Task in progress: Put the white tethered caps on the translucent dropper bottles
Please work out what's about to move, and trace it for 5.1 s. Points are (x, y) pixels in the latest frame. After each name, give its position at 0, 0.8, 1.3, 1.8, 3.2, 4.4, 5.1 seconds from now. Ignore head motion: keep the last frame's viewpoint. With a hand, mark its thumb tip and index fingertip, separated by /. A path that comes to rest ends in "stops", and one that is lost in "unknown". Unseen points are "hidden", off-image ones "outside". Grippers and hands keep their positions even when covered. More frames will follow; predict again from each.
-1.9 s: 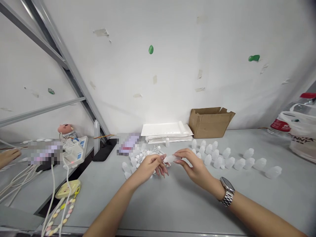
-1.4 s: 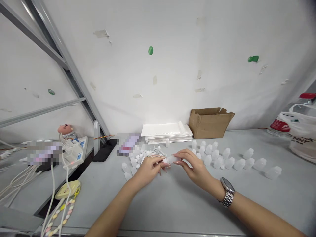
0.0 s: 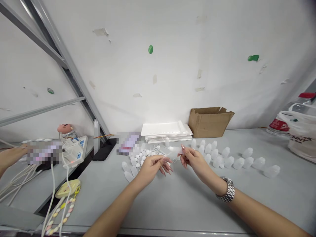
translucent dropper bottle: (182, 156) (174, 155) (173, 157) (174, 151) (174, 155) (172, 159) (172, 161)
white tethered cap: (167, 159) (166, 155) (166, 157) (167, 151) (166, 153) (165, 157) (164, 158)
left hand: (168, 157)/(173, 163) (164, 155)/(164, 146) (164, 155)/(166, 150) (160, 150)/(163, 149) (158, 150)/(159, 147) (158, 153)/(160, 150) (159, 155)/(161, 151)
right hand: (183, 145)/(180, 158) (180, 156)/(178, 157) (179, 160)/(176, 159) (182, 154)/(181, 153) (180, 160)/(177, 156) (178, 164)/(175, 161) (177, 166)/(174, 161)

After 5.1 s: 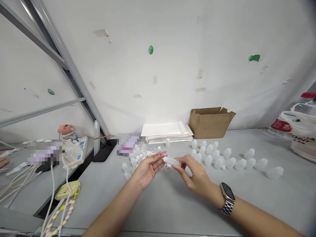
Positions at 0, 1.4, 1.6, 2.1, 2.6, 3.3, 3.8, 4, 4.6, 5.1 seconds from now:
translucent dropper bottle: (173, 162) (171, 165) (170, 164) (172, 160) (171, 166) (173, 156) (173, 140) (173, 140) (174, 143) (174, 143)
white tethered cap: (165, 159) (164, 160) (163, 159) (167, 155) (165, 159) (171, 151) (173, 138) stops
translucent dropper bottle: (194, 154) (194, 154) (194, 154) (194, 154) (194, 154) (194, 154) (194, 154) (194, 154) (194, 154) (176, 173)
left hand: (159, 156)/(161, 152) (162, 155)/(164, 154) (162, 154)/(164, 153) (163, 153)/(164, 150) (162, 154)/(163, 154) (159, 150)/(163, 148) (150, 150)/(151, 142) (150, 151)/(151, 146) (154, 157)/(154, 161) (153, 150)/(152, 154)
right hand: (178, 167)/(174, 163) (175, 172)/(172, 166) (174, 170)/(172, 165) (174, 164)/(174, 164) (171, 170)/(170, 170) (172, 159)/(174, 159) (170, 144)/(172, 140) (170, 146)/(172, 142) (193, 155)/(194, 156) (177, 174)/(176, 174)

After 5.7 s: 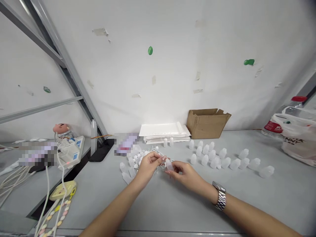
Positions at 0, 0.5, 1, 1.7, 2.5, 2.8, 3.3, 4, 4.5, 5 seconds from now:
translucent dropper bottle: (169, 165) (171, 165) (173, 164) (174, 162) (172, 160) (172, 162) stops
white plastic tether strap: (163, 160) (166, 160) (167, 162) (165, 166) (164, 163) (163, 163) (165, 163) (162, 172) (170, 171) (160, 154)
left hand: (166, 157)/(163, 160) (167, 157)/(162, 155) (171, 160)/(168, 156) (167, 157)/(164, 153) (167, 156)/(164, 153) (163, 154)/(161, 151) (165, 155)/(165, 153) (163, 154)/(164, 153) (166, 155)/(167, 154) (165, 153)/(164, 151)
right hand: (167, 171)/(172, 177) (168, 169)/(174, 177) (169, 167)/(169, 169) (172, 161)/(170, 165) (170, 162)/(169, 160) (169, 163)/(171, 165) (170, 162)/(171, 167) (168, 164)/(168, 165) (172, 163)/(173, 172) (169, 165)/(167, 165)

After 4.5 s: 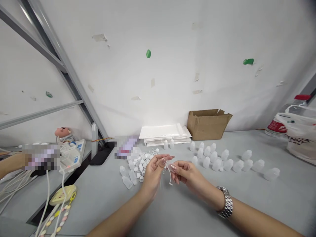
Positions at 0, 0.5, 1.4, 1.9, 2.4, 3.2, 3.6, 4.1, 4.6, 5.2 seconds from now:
translucent dropper bottle: (170, 167) (171, 166) (171, 165) (171, 163) (172, 165) (173, 164) (176, 154) (174, 156) (173, 158) (171, 164)
white plastic tether strap: (170, 174) (160, 157) (170, 158) (167, 157) (172, 155) (175, 152) (179, 146) (178, 148) (177, 149) (161, 171)
left hand: (166, 158)/(167, 157) (165, 156)/(163, 153) (168, 159)/(169, 155) (163, 157)/(161, 155) (166, 158)/(167, 157) (166, 158)/(164, 155) (151, 154)/(150, 154) (150, 156)/(151, 153) (151, 155)/(152, 154) (164, 164)/(164, 160)
right hand: (172, 166)/(173, 175) (169, 168)/(167, 168) (174, 161)/(170, 168) (171, 168)/(173, 167) (171, 167)/(173, 172) (171, 167)/(173, 170) (177, 156)/(176, 162) (176, 158)/(175, 164) (174, 161)/(174, 167) (172, 167)/(171, 166)

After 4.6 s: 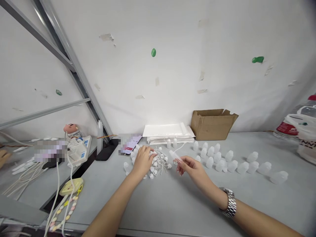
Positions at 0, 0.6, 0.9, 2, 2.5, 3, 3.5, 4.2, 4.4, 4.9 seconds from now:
translucent dropper bottle: (175, 157) (174, 162) (174, 162) (175, 164) (179, 164) (176, 165) (177, 168) (174, 164) stops
white plastic tether strap: (180, 147) (163, 169) (163, 168) hidden hidden (167, 168) (168, 171) (168, 174) hidden hidden
left hand: (154, 153)/(155, 152) (167, 162)/(167, 158) (168, 160)/(166, 156) (169, 160)/(168, 156) (168, 160)/(167, 156) (171, 160)/(169, 157) (172, 163)/(171, 159) (168, 160)/(168, 156) stops
right hand: (177, 159)/(177, 166) (174, 166)/(174, 164) (176, 167)/(176, 164) (178, 157)/(177, 171) (179, 157)/(181, 173) (177, 158)/(178, 172) (178, 160)/(177, 169) (176, 167)/(176, 170) (179, 159)/(177, 174) (179, 158)/(179, 174)

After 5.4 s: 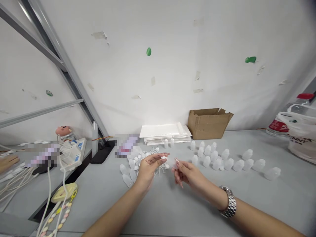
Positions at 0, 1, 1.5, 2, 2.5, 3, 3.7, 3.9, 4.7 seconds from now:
translucent dropper bottle: (175, 165) (172, 166) (170, 164) (177, 152) (176, 160) (174, 160) stops
small white cap: (163, 158) (163, 159) (164, 159) (170, 149) (168, 159) (165, 160) stops
left hand: (166, 159)/(165, 156) (166, 159)/(166, 158) (164, 155)/(165, 155) (160, 156)/(163, 156) (163, 157)/(163, 160) (160, 154)/(162, 158) (162, 156)/(162, 159) stops
right hand: (176, 159)/(174, 172) (173, 164)/(175, 174) (172, 164)/(171, 168) (180, 156)/(178, 152) (183, 160)/(178, 158) (183, 163)/(178, 160) (180, 167)/(176, 162) stops

